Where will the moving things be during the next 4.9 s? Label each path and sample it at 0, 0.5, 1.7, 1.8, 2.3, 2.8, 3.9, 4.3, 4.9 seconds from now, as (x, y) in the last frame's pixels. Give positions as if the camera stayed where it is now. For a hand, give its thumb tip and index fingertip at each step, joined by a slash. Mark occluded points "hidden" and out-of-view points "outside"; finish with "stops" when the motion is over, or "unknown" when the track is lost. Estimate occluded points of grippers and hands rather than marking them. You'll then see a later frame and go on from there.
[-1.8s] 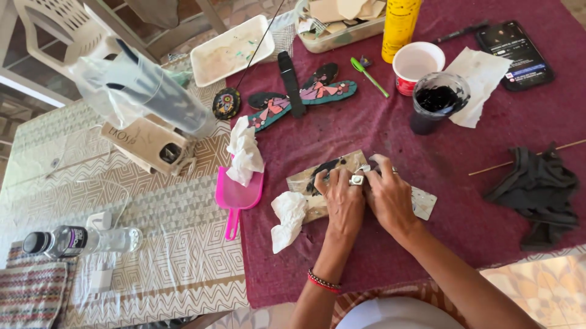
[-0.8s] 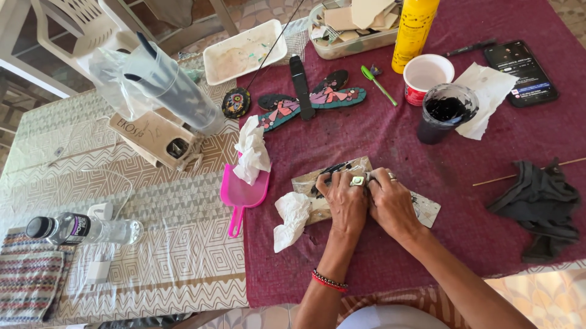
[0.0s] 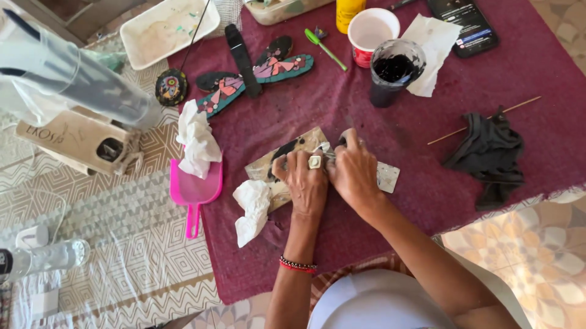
stained wooden block: (291, 171) (290, 175) (304, 174) (304, 174) (304, 174) (304, 174) (289, 179) (288, 179) (284, 178)
mesh sheet with clear plastic and tape: (293, 164) (292, 169) (315, 173) (314, 174) (312, 174) (297, 166) (282, 170) (281, 171) (281, 175)
left hand: (318, 156)/(318, 160) (312, 159)/(318, 161) (321, 150)/(321, 145) (322, 154)/(320, 146) (322, 145)/(324, 143) (299, 125)/(295, 124) (327, 199)/(333, 180) (327, 200)/(329, 197) (298, 223)/(302, 216)
right hand: (330, 164)/(338, 161) (339, 166)/(333, 161) (352, 171)/(346, 155) (358, 171)/(348, 156) (330, 183)/(342, 164) (342, 187)/(346, 176) (334, 174)/(310, 154) (337, 187)/(301, 161) (331, 189)/(301, 165)

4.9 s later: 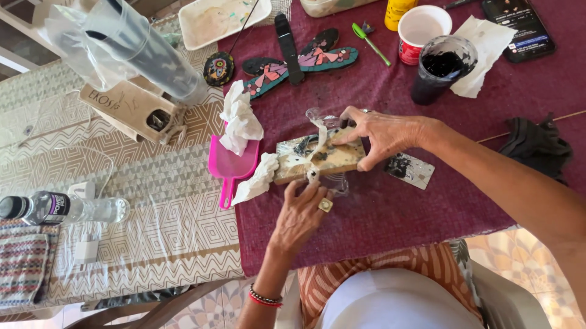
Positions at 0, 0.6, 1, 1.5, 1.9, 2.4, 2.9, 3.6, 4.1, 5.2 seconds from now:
stained wooden block: (320, 154) (321, 160) (326, 166) (327, 164) (327, 160) (388, 127) (371, 109) (353, 166) (355, 179) (355, 179)
mesh sheet with clear plastic and tape: (316, 154) (310, 157) (307, 156) (308, 152) (284, 157) (273, 144) (276, 143) (249, 115) (270, 105) (262, 114)
left hand: (327, 201)/(332, 195) (312, 208)/(313, 203) (320, 160)/(298, 139) (308, 140)/(307, 144) (259, 143)/(260, 144) (214, 147)/(214, 151) (232, 152)/(224, 149) (253, 138)/(254, 128) (254, 122)/(255, 105) (249, 125)/(252, 119)
right hand: (364, 172)/(335, 147) (366, 183)/(336, 150) (359, 193)/(344, 164) (357, 191)/(351, 169) (372, 184)/(370, 167) (403, 168)/(426, 160) (398, 137)/(398, 142) (407, 192)/(377, 214) (393, 200)/(377, 199) (278, 141)/(272, 120)

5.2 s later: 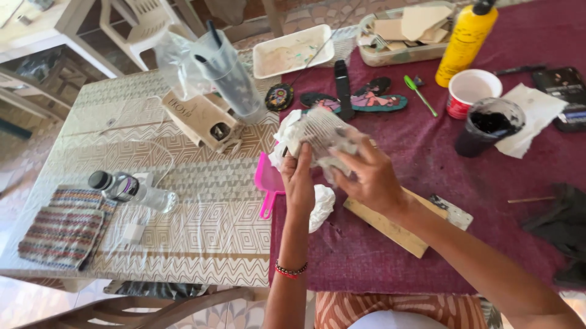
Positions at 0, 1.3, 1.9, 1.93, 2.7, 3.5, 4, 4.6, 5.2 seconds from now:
mesh sheet with clear plastic and tape: (322, 139) (312, 143) (325, 142) (324, 142) (316, 159) (307, 159) stops
brown EKOS paper bag: (201, 120) (201, 120) (201, 120) (201, 120) (201, 120) (201, 120) (196, 121) (203, 138) (205, 135)
left hand: (304, 147)/(307, 143) (273, 136)/(283, 146) (281, 141)/(286, 153) (280, 140)/(286, 153) (296, 136)/(294, 137) (236, 139)/(229, 125) (205, 119)/(201, 121) (216, 141)/(216, 135) (229, 167)/(228, 154)
right hand: (331, 164)/(330, 145) (324, 112)/(334, 123) (341, 108)/(350, 113) (342, 107)/(350, 112) (365, 90)/(340, 115) (358, 122)/(355, 119) (253, 164)/(249, 154) (261, 166)/(258, 166) (253, 165)/(259, 164)

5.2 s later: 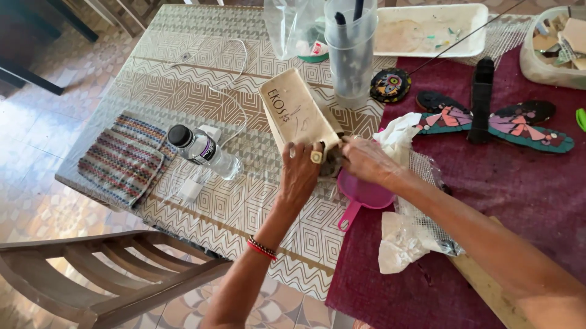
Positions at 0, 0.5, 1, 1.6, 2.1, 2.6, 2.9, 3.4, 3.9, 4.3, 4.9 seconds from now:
brown EKOS paper bag: (296, 111) (293, 100) (292, 98) (300, 102) (295, 94) (287, 94) (287, 94) (284, 93) (286, 93) (287, 96) (294, 121)
left hand: (312, 158)/(317, 143) (300, 122)/(289, 122) (296, 107)/(287, 104) (321, 135)/(316, 134) (304, 115)/(300, 110) (288, 113)/(283, 106) (293, 115)/(288, 107) (280, 101)/(276, 95) (284, 100)/(281, 94) (294, 114)/(290, 110) (287, 129)/(275, 140)
right hand: (339, 163)/(344, 163) (321, 200)/(327, 169) (327, 160)/(324, 157) (312, 150)/(313, 139) (309, 176)/(295, 148) (332, 158)/(329, 159) (345, 136)/(328, 120) (333, 131)/(318, 116) (334, 127)/(318, 113) (328, 148)/(314, 136) (339, 168)/(343, 166)

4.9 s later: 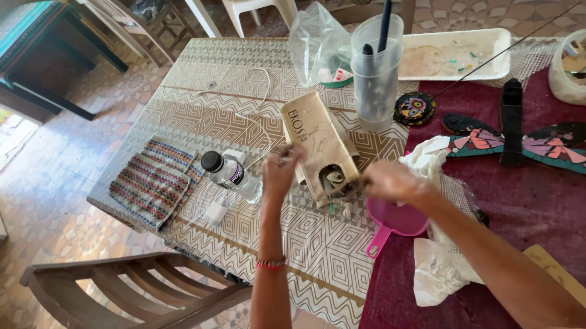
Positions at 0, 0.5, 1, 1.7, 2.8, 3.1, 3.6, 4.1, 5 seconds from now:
mesh sheet with clear plastic and tape: (460, 203) (460, 203) (460, 203) (460, 203) (460, 203) (460, 203) (460, 203) outside outside
brown EKOS paper bag: (320, 146) (316, 144) (295, 113) (283, 101) (287, 125) stops
black-handled scissors: hidden hidden hidden hidden hidden (348, 137) (475, 145) outside outside
left hand: (313, 155)/(301, 164) (310, 137)/(292, 131) (280, 127)/(259, 113) (269, 122)/(253, 117) (295, 134)/(270, 129) (347, 170)/(347, 150) (371, 191)/(369, 182) (452, 223)/(427, 204) (499, 209)/(480, 195)
right hand: (364, 192)/(368, 190) (324, 131)/(333, 123) (311, 122)/(315, 99) (305, 92)/(305, 92) (370, 155)/(365, 146) (366, 142)/(365, 144) (495, 152)/(502, 140) outside outside

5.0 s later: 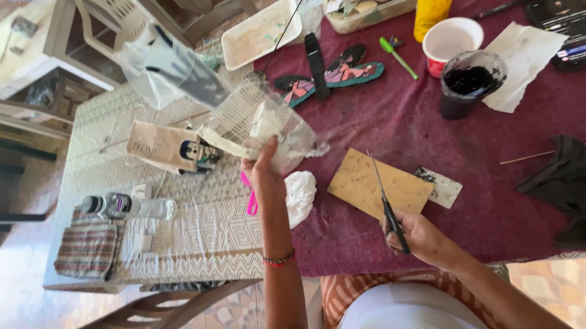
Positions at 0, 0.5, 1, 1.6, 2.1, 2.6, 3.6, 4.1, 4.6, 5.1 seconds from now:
mesh sheet with clear plastic and tape: (261, 123) (287, 140) (316, 142) (327, 134) (334, 131) (348, 131) (347, 136) (350, 135) (347, 137) (348, 126)
black-handled scissors: (386, 205) (347, 212) (391, 171) (391, 204) (383, 186) (381, 176) (370, 171) (376, 159) (372, 160) (360, 154)
left hand: (274, 137)/(263, 133) (256, 145)/(267, 128) (318, 135)/(310, 137) (333, 147)/(332, 128) (343, 160)/(338, 131) (362, 167)/(341, 115) (354, 169)/(343, 124) (356, 157)/(350, 125) (354, 154)/(353, 133) (351, 134)/(352, 132)
right hand: (382, 237)/(383, 232) (357, 228)/(353, 253) (406, 190)/(382, 214) (413, 235)/(402, 244) (407, 204)/(409, 224) (397, 195)/(401, 221) (379, 189)/(390, 202) (395, 174)/(394, 205) (380, 179)/(390, 194) (368, 177)/(371, 202)

